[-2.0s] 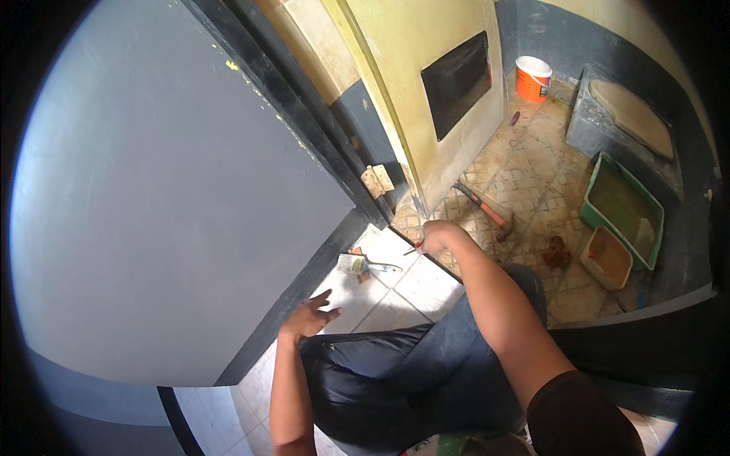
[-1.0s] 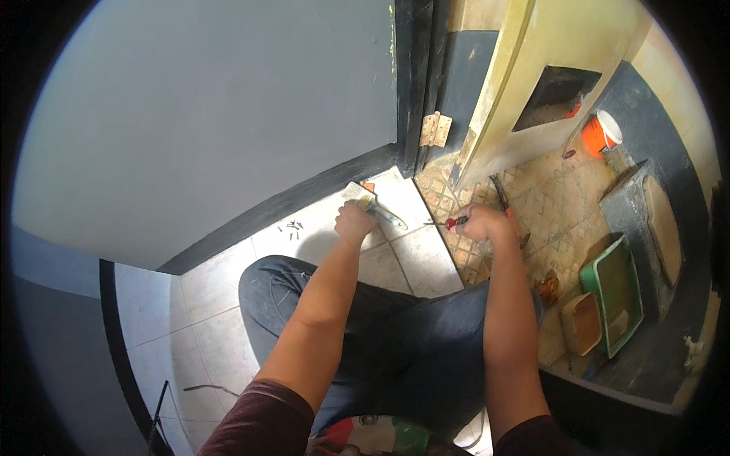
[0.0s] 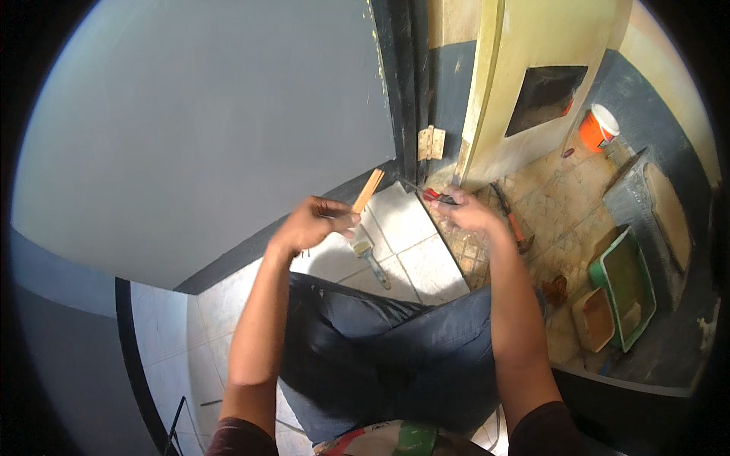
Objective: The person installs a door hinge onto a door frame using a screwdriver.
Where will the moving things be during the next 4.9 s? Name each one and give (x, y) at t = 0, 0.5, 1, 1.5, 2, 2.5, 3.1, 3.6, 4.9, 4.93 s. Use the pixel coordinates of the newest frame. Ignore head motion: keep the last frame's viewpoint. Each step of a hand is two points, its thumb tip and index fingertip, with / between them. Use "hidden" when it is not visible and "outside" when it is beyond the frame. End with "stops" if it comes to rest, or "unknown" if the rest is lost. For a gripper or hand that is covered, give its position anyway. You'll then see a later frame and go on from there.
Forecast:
red and black screwdriver: (432, 195) (432, 169) (441, 170) (442, 173) (444, 173) (423, 178) (416, 173) (414, 170) (396, 182) (396, 182)
orange-tan door hinge: (367, 192) (400, 184) (398, 187) (398, 187) (399, 192) (394, 187) (391, 192) (387, 191) (377, 191) (378, 190)
left hand: (357, 220)/(355, 217) (400, 227)/(408, 204) (387, 223)/(396, 208) (385, 217)/(391, 206) (381, 212)/(385, 197) (382, 219)/(387, 202) (397, 224)/(386, 210) (393, 216)/(384, 213) (389, 217)/(395, 199) (389, 219)/(396, 201)
right hand: (429, 205)/(436, 199) (408, 188)/(408, 185) (417, 189)/(413, 180) (416, 191)/(412, 184) (416, 194)/(413, 183) (406, 206)/(400, 169) (397, 202)/(401, 186) (397, 199)/(405, 177) (380, 207)/(390, 185) (380, 207)/(389, 183)

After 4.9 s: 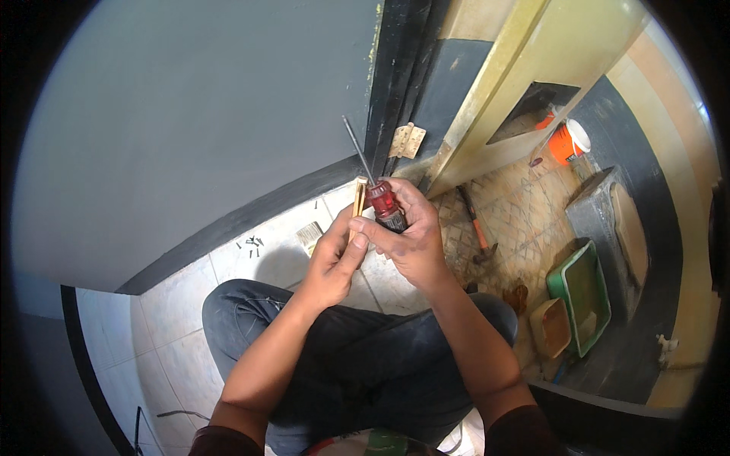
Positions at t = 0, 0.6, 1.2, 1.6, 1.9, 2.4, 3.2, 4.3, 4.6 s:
red and black screwdriver: (379, 192) (421, 166) (410, 164) (388, 164) (408, 165) (419, 140) (438, 148) (415, 142) (436, 145)
orange-tan door hinge: (359, 203) (320, 196) (321, 189) (323, 190) (318, 190) (339, 192) (342, 191) (348, 194) (349, 195)
left hand: (365, 234)/(372, 211) (318, 205)/(345, 197) (322, 195)/(343, 200) (325, 196)/(345, 201) (323, 196)/(341, 200) (341, 199)/(357, 207) (342, 195)/(357, 206) (349, 199)/(360, 210) (351, 200)/(363, 211)
right hand: (357, 221)/(370, 192) (398, 180)/(406, 172) (394, 174)/(397, 151) (382, 173)/(391, 146) (398, 170)/(404, 163) (400, 129)/(412, 133) (424, 136)/(427, 146) (401, 139)/(415, 131) (426, 139)/(434, 137)

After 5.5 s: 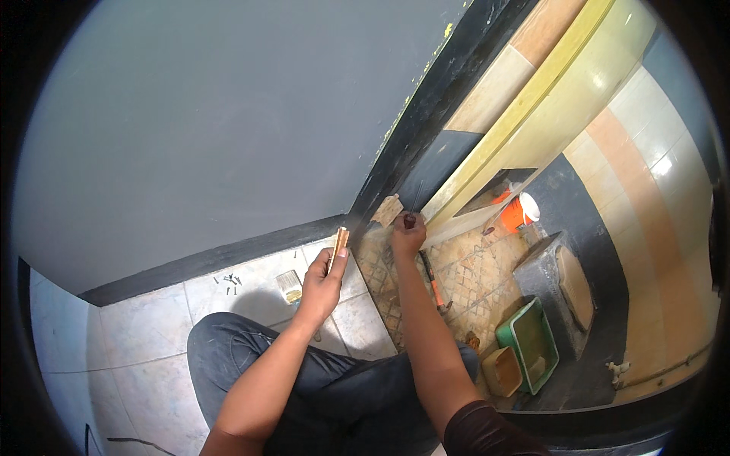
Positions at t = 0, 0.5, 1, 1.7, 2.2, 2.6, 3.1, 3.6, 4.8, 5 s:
red and black screwdriver: (409, 219) (404, 270) (506, 359) (298, 272) (258, 275) (246, 282) (250, 277) (245, 280) (252, 288) (267, 278)
orange-tan door hinge: (340, 245) (338, 253) (142, 383) (162, 426) (165, 431) stops
left hand: (342, 250)/(347, 259) (349, 262)/(357, 251) (154, 387)/(141, 368) (171, 429)/(153, 426) stops
right hand: (399, 215)/(404, 213) (387, 265)/(386, 264) (505, 351)/(495, 346) (313, 297)/(316, 281) (256, 286)/(262, 278) (244, 285)/(245, 274) (247, 281)/(249, 276) (244, 280)/(240, 271) (252, 290)/(255, 286) (258, 281)/(262, 277)

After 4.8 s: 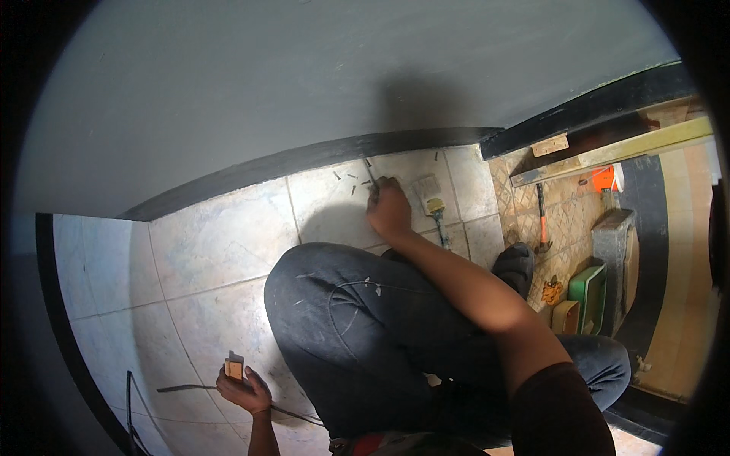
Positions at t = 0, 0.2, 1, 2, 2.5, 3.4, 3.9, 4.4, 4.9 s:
red and black screwdriver: (375, 188) (400, 180) (378, 186) (411, 179) (409, 177) (397, 176) (396, 181) (428, 185) (426, 194)
orange-tan door hinge: (234, 367) (233, 366) (233, 366) (233, 367) (232, 366) (231, 365) (232, 364) (291, 212) (347, 186)
right hand: (375, 191)/(380, 186) (388, 181)/(392, 177) (382, 193)/(384, 187) (399, 181)/(402, 180) (396, 177)/(399, 176) (394, 180)/(395, 177) (400, 191)/(399, 184) (415, 185)/(416, 181) (413, 185)/(412, 188)

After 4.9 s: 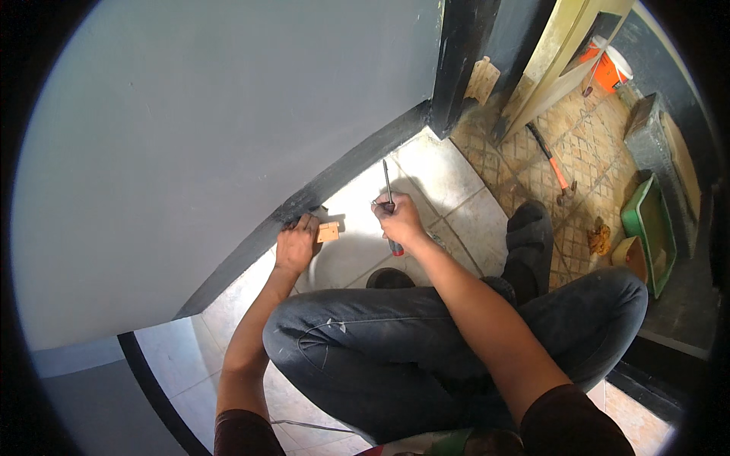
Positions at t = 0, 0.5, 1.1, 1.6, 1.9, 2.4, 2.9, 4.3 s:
red and black screwdriver: (390, 209) (384, 195) (457, 236) (482, 237) (494, 294) (511, 321) hidden (546, 58)
orange-tan door hinge: (326, 233) (286, 205) (386, 261) (405, 260) (436, 268) (455, 291) hidden (478, 116)
bunch of small screws: (375, 204) (347, 189) (417, 248) hidden hidden hidden hidden hidden
left hand: (314, 236)/(314, 221) (301, 193)/(315, 188) (349, 227)/(429, 195) (379, 230)/(433, 224) (428, 243)/(456, 259) (431, 269)/(470, 291) (237, 366)/(236, 361) (273, 353)/(271, 359)
right hand: (373, 207)/(375, 210) (350, 197)/(353, 197) (433, 250)/(430, 248) (446, 254)/(452, 243) (451, 318)/(484, 279) (469, 333)/(487, 313) unknown

